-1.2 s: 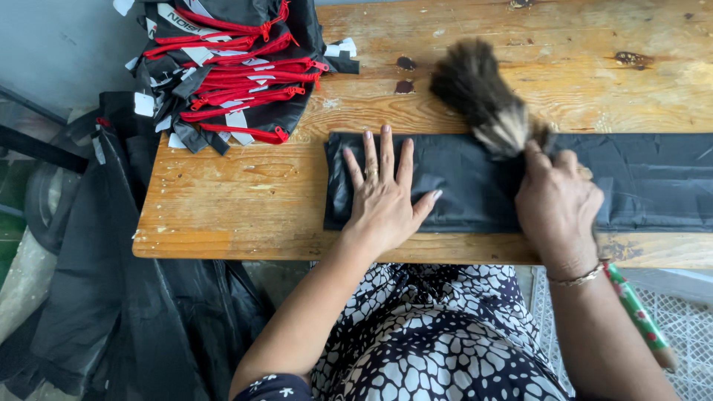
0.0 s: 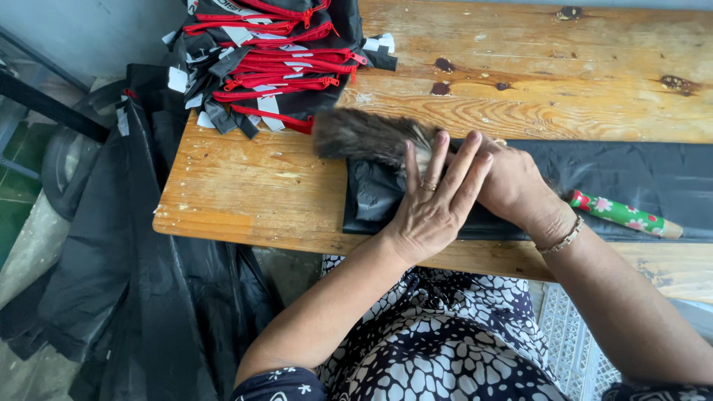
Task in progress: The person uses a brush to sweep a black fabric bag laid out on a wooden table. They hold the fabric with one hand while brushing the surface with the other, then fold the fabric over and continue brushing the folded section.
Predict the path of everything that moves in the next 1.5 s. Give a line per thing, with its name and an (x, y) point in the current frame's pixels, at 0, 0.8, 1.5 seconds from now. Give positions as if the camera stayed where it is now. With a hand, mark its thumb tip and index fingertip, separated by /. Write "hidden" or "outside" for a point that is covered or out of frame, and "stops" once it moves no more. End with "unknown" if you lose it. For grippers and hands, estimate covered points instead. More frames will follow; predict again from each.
feather duster with green floral handle: (492, 176) (493, 199) (494, 206)
left hand: (458, 185)/(490, 154) (462, 196)/(477, 156) (469, 207)/(469, 152)
right hand: (461, 170)/(466, 153) (477, 197)/(470, 188) (462, 207)/(467, 211)

